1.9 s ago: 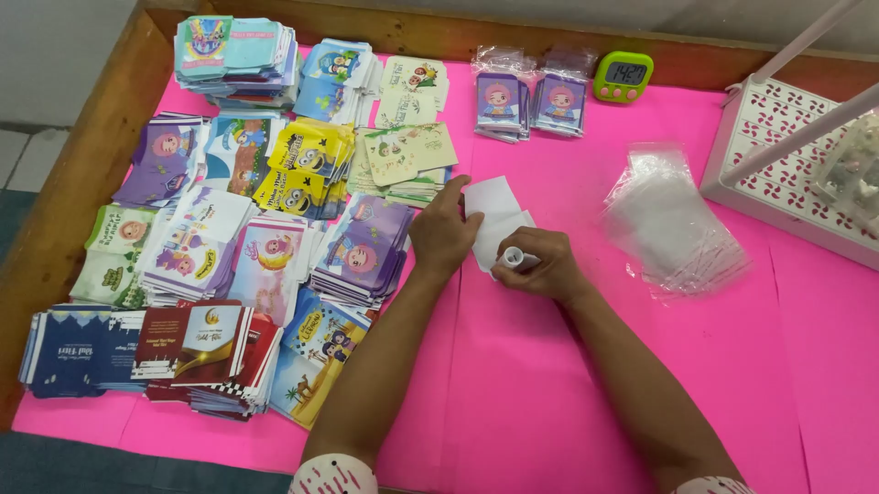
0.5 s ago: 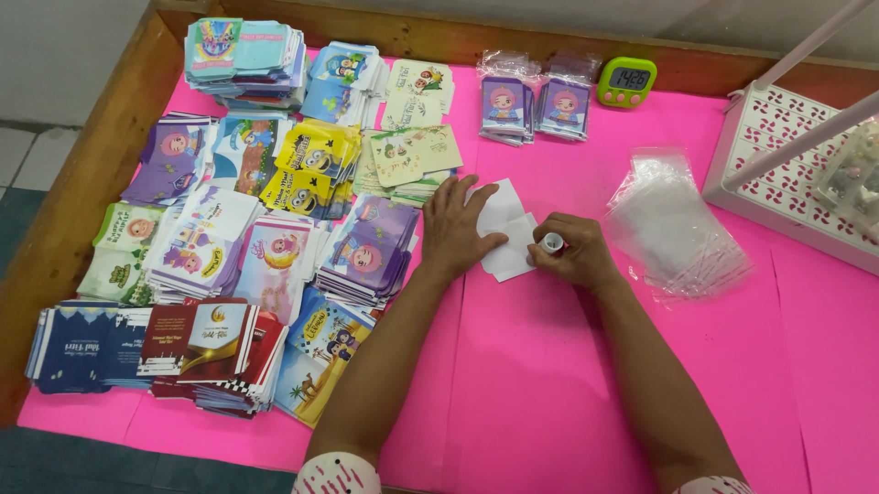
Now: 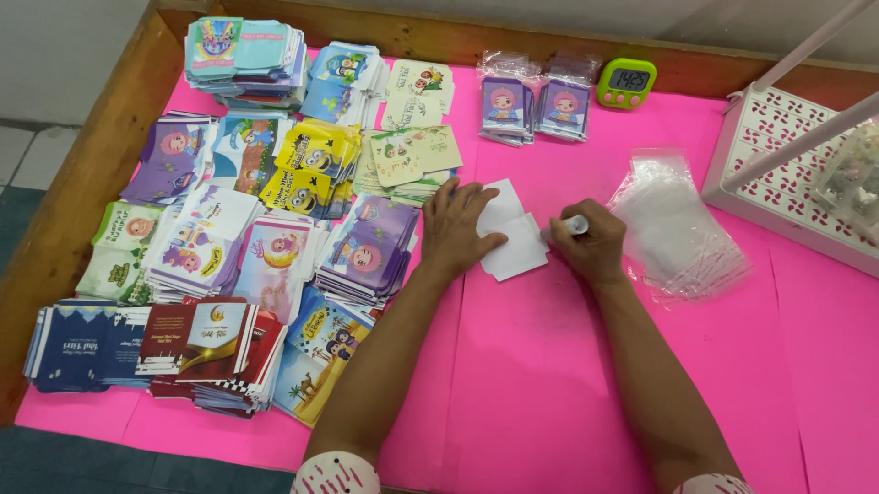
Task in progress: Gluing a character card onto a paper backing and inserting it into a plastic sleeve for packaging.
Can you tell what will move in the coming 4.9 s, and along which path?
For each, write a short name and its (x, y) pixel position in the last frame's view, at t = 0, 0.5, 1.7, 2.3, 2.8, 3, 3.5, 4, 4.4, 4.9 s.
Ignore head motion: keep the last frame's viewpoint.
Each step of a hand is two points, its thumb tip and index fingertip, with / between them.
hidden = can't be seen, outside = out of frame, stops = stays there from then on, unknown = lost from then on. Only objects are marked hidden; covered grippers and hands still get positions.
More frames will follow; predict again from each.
purple glue stick: (571, 226) (559, 203) (537, 210) (547, 216) (555, 236) (564, 241) (579, 251) (594, 249) stops
left hand: (503, 238)/(497, 192) (503, 237)/(498, 207) (497, 234)/(497, 213) (499, 232)/(500, 211) (493, 233)/(494, 218) (495, 233)/(494, 215) (494, 231)/(495, 214) (532, 288)/(531, 249) (530, 276)/(527, 255) (512, 256)/(521, 256)
right hand: (549, 217)/(560, 221) (549, 205)/(576, 192) (536, 209)/(538, 186) (542, 216)/(541, 196) (548, 234)/(550, 214) (549, 243)/(561, 224) (583, 265)/(586, 234) (582, 258)/(617, 221) (595, 276)/(620, 263) (524, 278)/(534, 269)

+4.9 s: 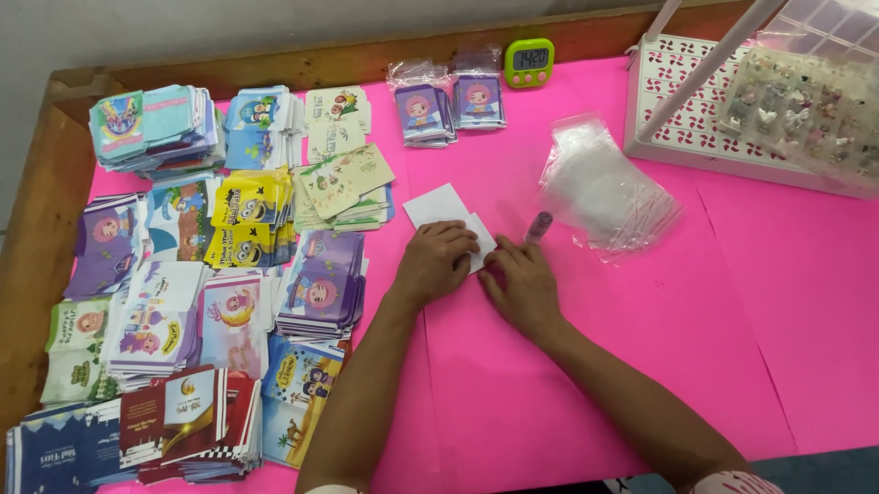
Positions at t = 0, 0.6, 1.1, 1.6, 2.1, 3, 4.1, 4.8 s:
left hand: (467, 255)/(476, 252) (470, 248)/(482, 239) (468, 245)/(477, 239) (466, 246)/(482, 236) (480, 248)/(478, 224) (480, 253)/(484, 247) (480, 258)/(479, 232) (454, 279)/(455, 221)
right hand: (483, 273)/(490, 261) (483, 273)/(485, 265) (484, 272)/(487, 252) (483, 274)/(487, 254) (488, 271)/(491, 262) (486, 275)/(488, 261) (487, 276)/(482, 255) (469, 296)/(472, 258)

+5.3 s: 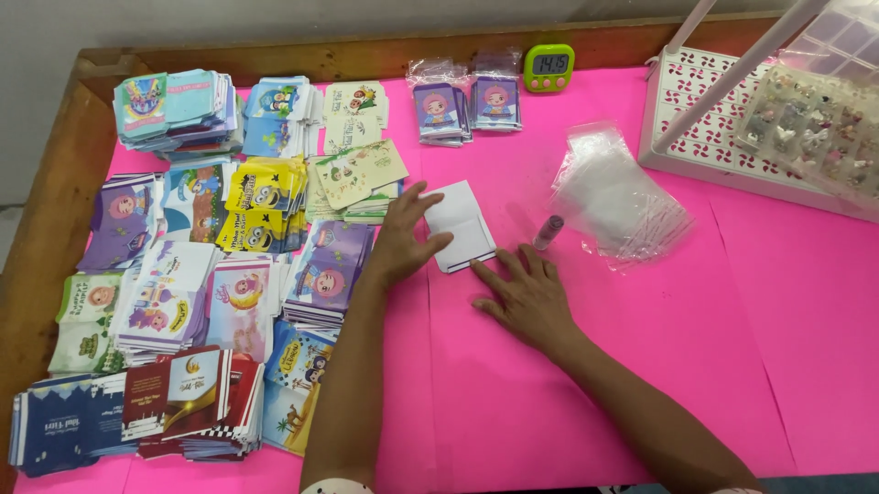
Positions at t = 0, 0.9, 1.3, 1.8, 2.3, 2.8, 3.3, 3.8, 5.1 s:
purple character paper envelope with white inside: (457, 226) (464, 237) (469, 242) (469, 242) (469, 242) (470, 242) (472, 243) (476, 244) (467, 247)
left hand: (455, 236)/(443, 196) (437, 236)/(441, 187) (441, 246)/(455, 243) (472, 249)/(468, 231) (463, 243)/(472, 229) (458, 240)/(474, 226) (454, 240)/(475, 224) (456, 242)/(478, 223) (469, 233)/(465, 200)

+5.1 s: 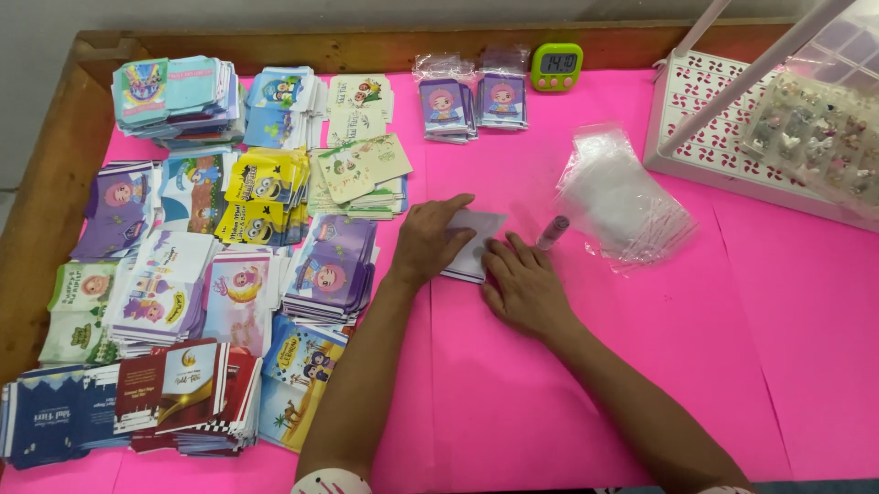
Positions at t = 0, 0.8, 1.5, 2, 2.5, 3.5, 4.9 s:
left hand: (473, 230)/(470, 197) (451, 249)/(466, 249) (445, 222)/(461, 222) (473, 245)/(503, 232) (451, 223)/(470, 201) (439, 227)/(449, 196) (454, 230)/(462, 196)
right hand: (482, 284)/(485, 258) (493, 267)/(506, 249) (494, 270)/(487, 263) (494, 270)/(488, 260) (493, 269)/(488, 265) (493, 271)/(490, 250) (582, 224)/(587, 217)

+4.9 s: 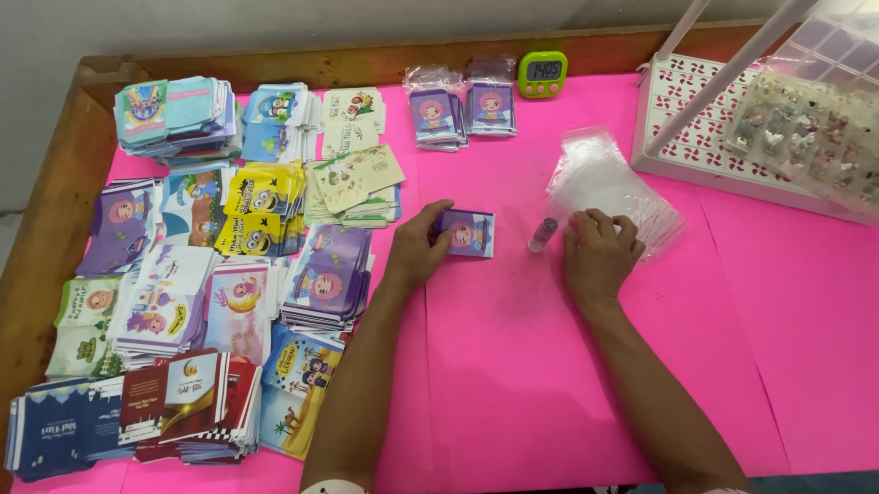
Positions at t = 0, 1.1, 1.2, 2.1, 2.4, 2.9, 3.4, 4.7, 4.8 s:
purple character paper envelope with white inside: (466, 233) (463, 237) (463, 237) (469, 252) (473, 257) (476, 248) (467, 231) (457, 262) (457, 263)
clear plastic sleeve: hidden (506, 241) (505, 241) (479, 274) (475, 274) (475, 291) (477, 294) (502, 307) (504, 309)
left hand: (448, 235)/(454, 203) (446, 234)/(459, 229) (444, 230)/(458, 228) (461, 252)/(460, 249) (463, 257)/(460, 254) (469, 259)/(465, 252) (458, 233)/(458, 231) (446, 253)/(460, 235) (455, 255)/(463, 239)
right hand: (573, 226)/(578, 219) (508, 269)/(498, 272) (504, 269)/(495, 272) (495, 273)/(514, 227) (505, 265)/(524, 231) (492, 261)/(491, 254) (495, 262)/(491, 262) (489, 269)/(487, 253) (488, 270)/(486, 262)

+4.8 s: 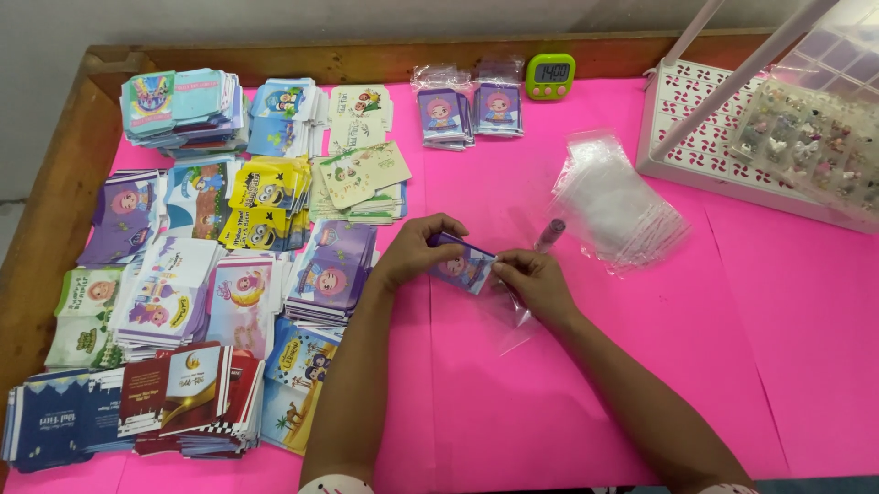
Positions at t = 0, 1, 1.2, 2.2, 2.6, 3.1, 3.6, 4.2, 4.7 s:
purple character paper envelope with white inside: (460, 262) (458, 272) (458, 274) (479, 254) (487, 244) (489, 243) (487, 246) (491, 264) (489, 264)
clear plastic sleeve: (505, 309) (504, 309) (504, 304) (498, 298) (497, 289) (492, 283) (491, 283) (492, 281) (489, 273)
left hand: (459, 254)/(467, 238) (458, 257)/(467, 251) (459, 260)/(468, 254) (467, 238)/(475, 212) (471, 262)/(473, 213) (472, 249)/(471, 207) (461, 246)/(472, 213) (472, 252)/(477, 228) (470, 246)/(470, 226)
right hand: (491, 270)/(489, 262) (490, 270)/(488, 263) (488, 272)/(486, 264) (497, 260)/(506, 246) (509, 247)/(513, 243) (496, 269)/(499, 237) (496, 270)/(503, 230) (494, 272)/(504, 228) (492, 286)/(497, 227)

